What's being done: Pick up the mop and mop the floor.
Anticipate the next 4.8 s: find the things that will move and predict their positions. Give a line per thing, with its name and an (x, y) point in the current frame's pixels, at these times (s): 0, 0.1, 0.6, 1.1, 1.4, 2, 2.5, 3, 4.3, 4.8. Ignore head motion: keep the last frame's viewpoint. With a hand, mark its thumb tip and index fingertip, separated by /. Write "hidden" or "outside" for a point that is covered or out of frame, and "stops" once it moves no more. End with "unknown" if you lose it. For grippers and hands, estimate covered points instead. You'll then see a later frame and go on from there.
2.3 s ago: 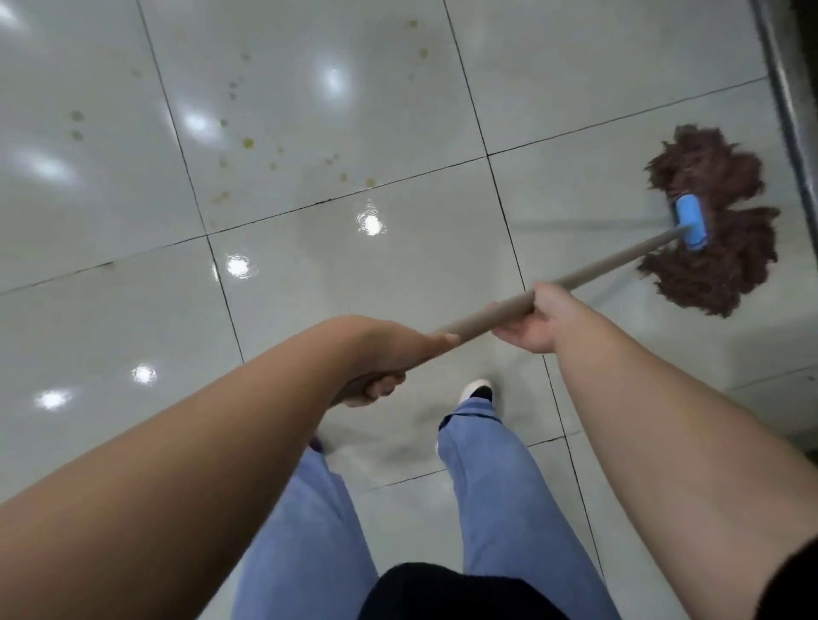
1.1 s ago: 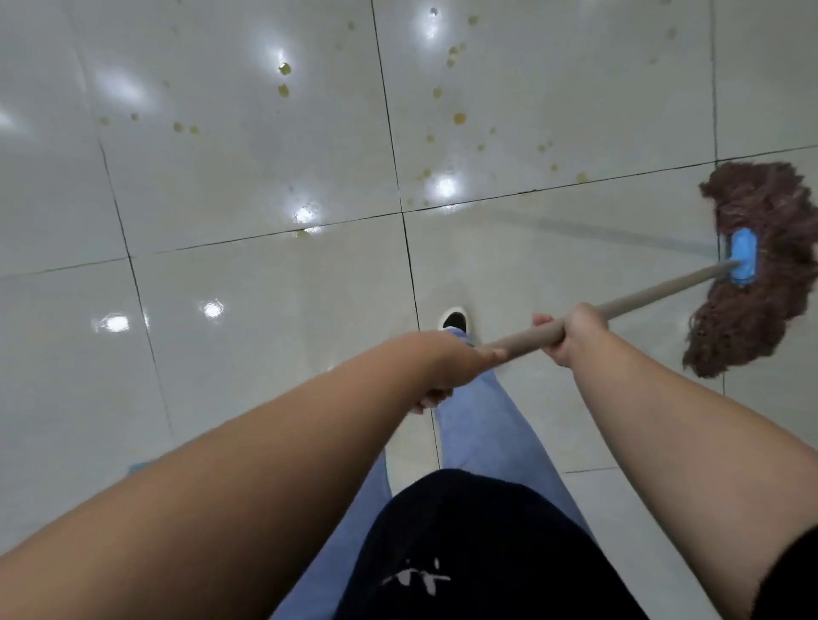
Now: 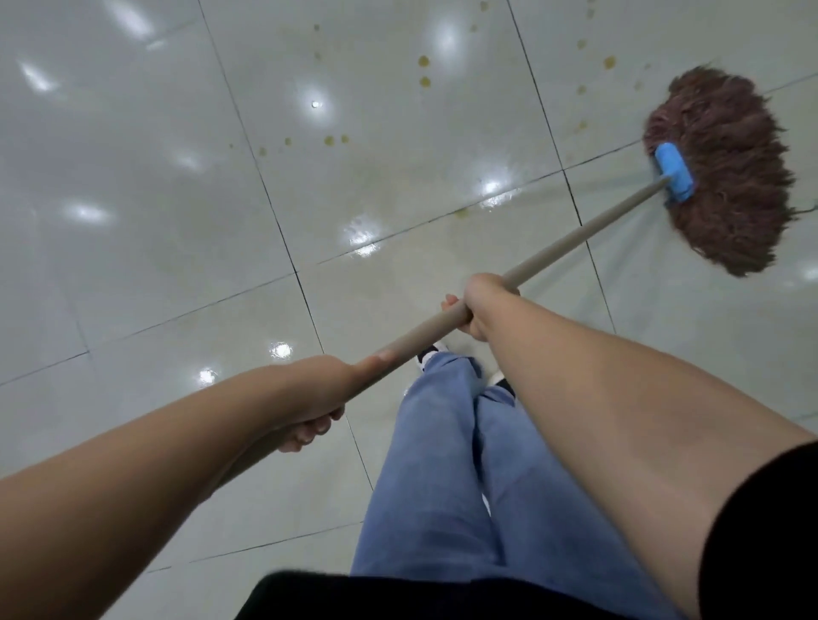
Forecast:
brown string mop with blue grip: (521, 274) (560, 269) (624, 269) (175, 356) (89, 356) (230, 190) (31, 255) outside outside outside
left hand: (397, 357)/(332, 410) (446, 355)/(389, 409) (551, 332)/(502, 379) (59, 404)/outside outside (140, 214)/(118, 261) outside outside outside outside
right hand: (473, 290)/(471, 288) (511, 286)/(507, 286) (591, 255)/(571, 271) (203, 343)/(175, 353) (127, 345)/(97, 357) (273, 211)/(248, 211) (95, 256)/(67, 257) outside outside outside

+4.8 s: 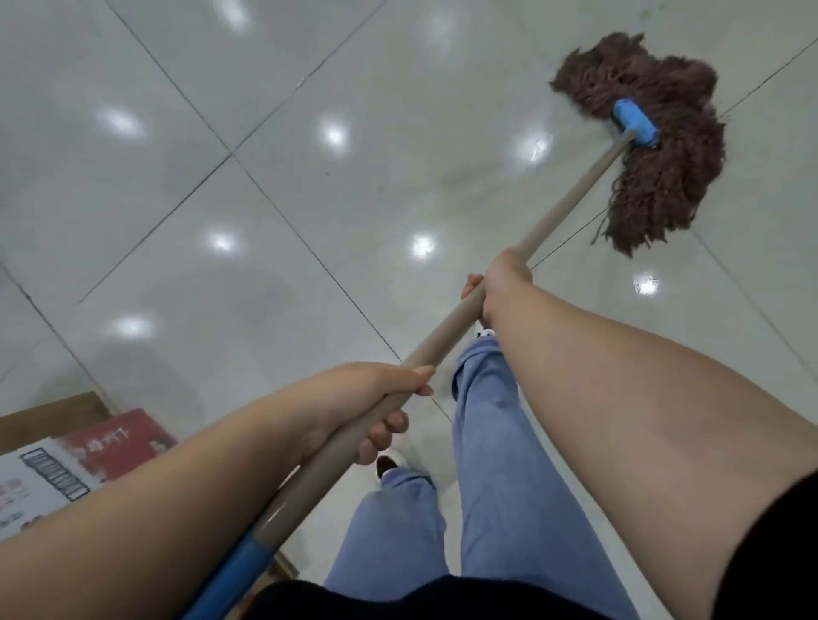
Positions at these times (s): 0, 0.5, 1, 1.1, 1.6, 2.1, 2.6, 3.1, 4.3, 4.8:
brown string mop with blue grip: (530, 243) outside outside outside outside outside outside outside outside outside
left hand: (434, 370)/(433, 397) outside outside outside outside outside outside outside outside outside
right hand: (502, 246)/(485, 268) outside outside outside outside outside outside outside outside outside

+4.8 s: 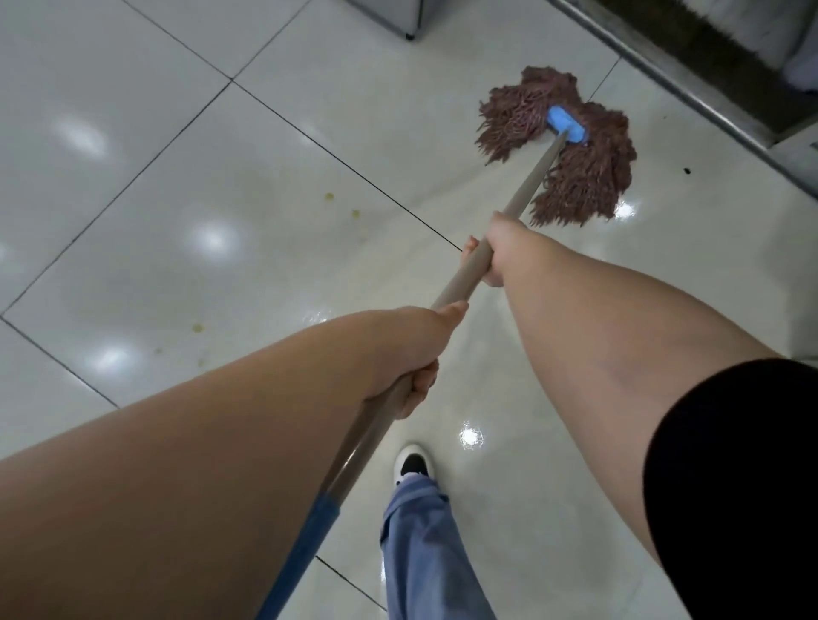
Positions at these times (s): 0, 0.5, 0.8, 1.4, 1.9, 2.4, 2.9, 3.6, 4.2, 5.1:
brown string mop with blue grip: (518, 206) (233, 485) outside outside (39, 288) outside outside outside outside outside
left hand: (472, 304)/(433, 357) outside unknown
right hand: (485, 217)/(481, 235) (247, 425)/(223, 475) outside outside (128, 283)/(98, 318) (27, 396)/outside outside outside outside outside

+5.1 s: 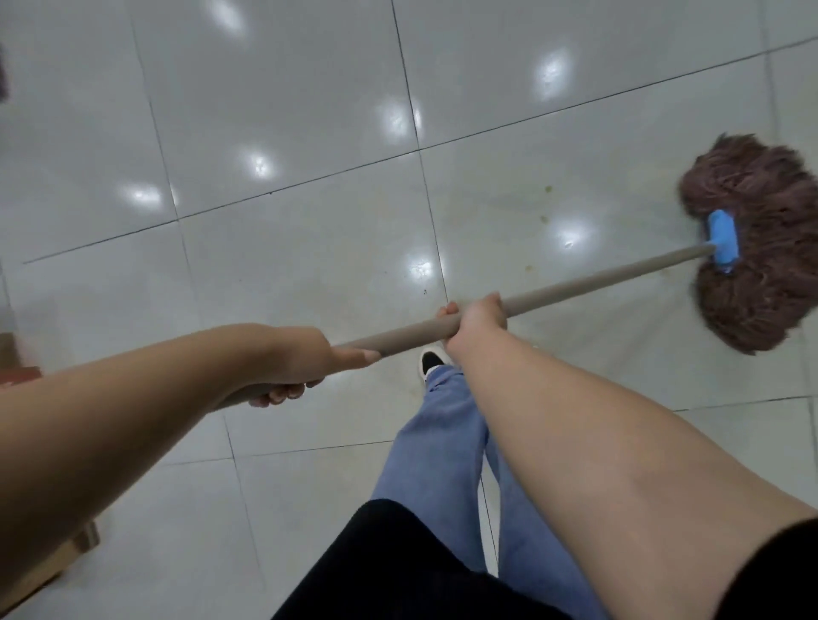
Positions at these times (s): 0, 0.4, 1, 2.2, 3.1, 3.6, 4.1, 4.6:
brown string mop with blue grip: (521, 304) outside (539, 289) (455, 236) (80, 338) outside (146, 316) (149, 319)
left hand: (379, 359)/(310, 377) (757, 322)/(693, 346) (423, 330)/(358, 349) (338, 271)/(280, 291) outside outside (43, 357)/outside (48, 355)/(3, 369)
right hand: (483, 288)/(464, 299) (782, 255)/(766, 262) (518, 274)/(503, 278) (449, 227)/(434, 233) (133, 317)/(111, 318) outside (194, 310)/(178, 313) (197, 308)/(194, 310)

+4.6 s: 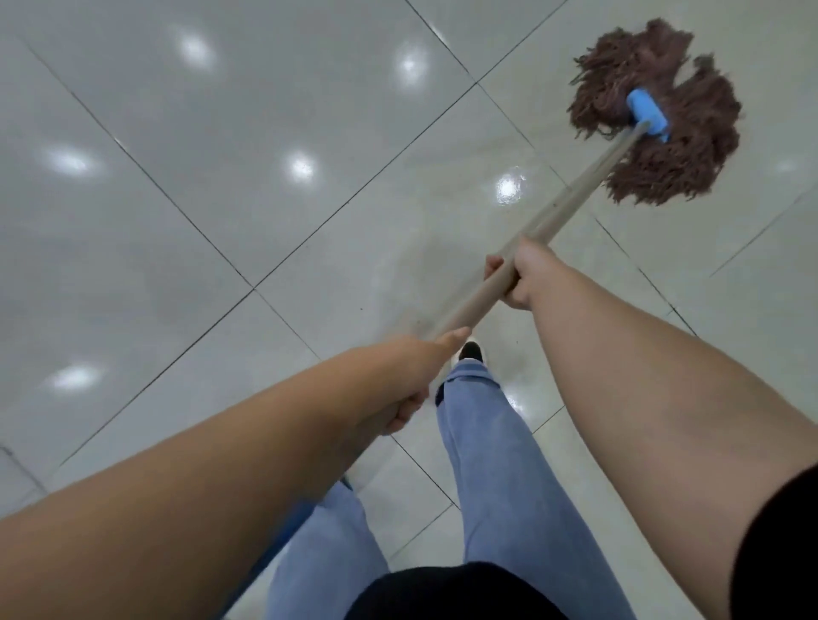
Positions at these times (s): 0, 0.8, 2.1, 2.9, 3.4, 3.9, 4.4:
brown string mop with blue grip: (547, 226) (29, 603) outside outside hidden hidden hidden
left hand: (471, 332)/(426, 386) outside outside outside unknown
right hand: (511, 239)/(499, 249) (69, 549)/(65, 563) outside outside unknown

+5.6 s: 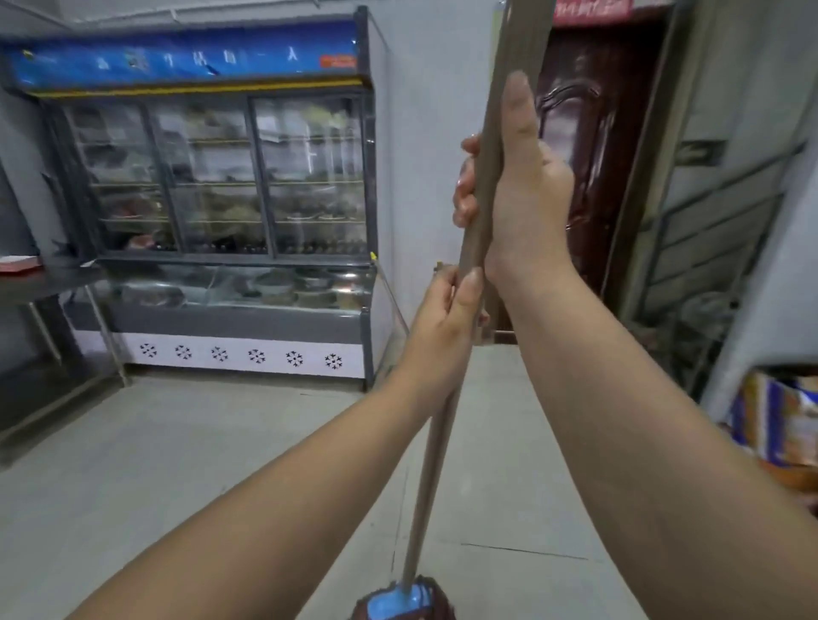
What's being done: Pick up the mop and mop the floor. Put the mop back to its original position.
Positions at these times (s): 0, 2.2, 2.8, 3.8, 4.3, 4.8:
brown string mop with blue grip: (461, 332) (535, 191) (496, 188) (428, 213) (423, 226) (428, 223)
left hand: (477, 266)/(491, 281) (537, 191)/(536, 202) (492, 195)/(497, 199) (425, 219)/(425, 230) (421, 228)/(420, 234) (420, 223)/(417, 227)
right hand: (500, 85)/(462, 152) (543, 152)/(540, 161) (499, 155)/(497, 162) (423, 198)/(425, 199) (418, 213)/(417, 219) (425, 217)/(421, 221)

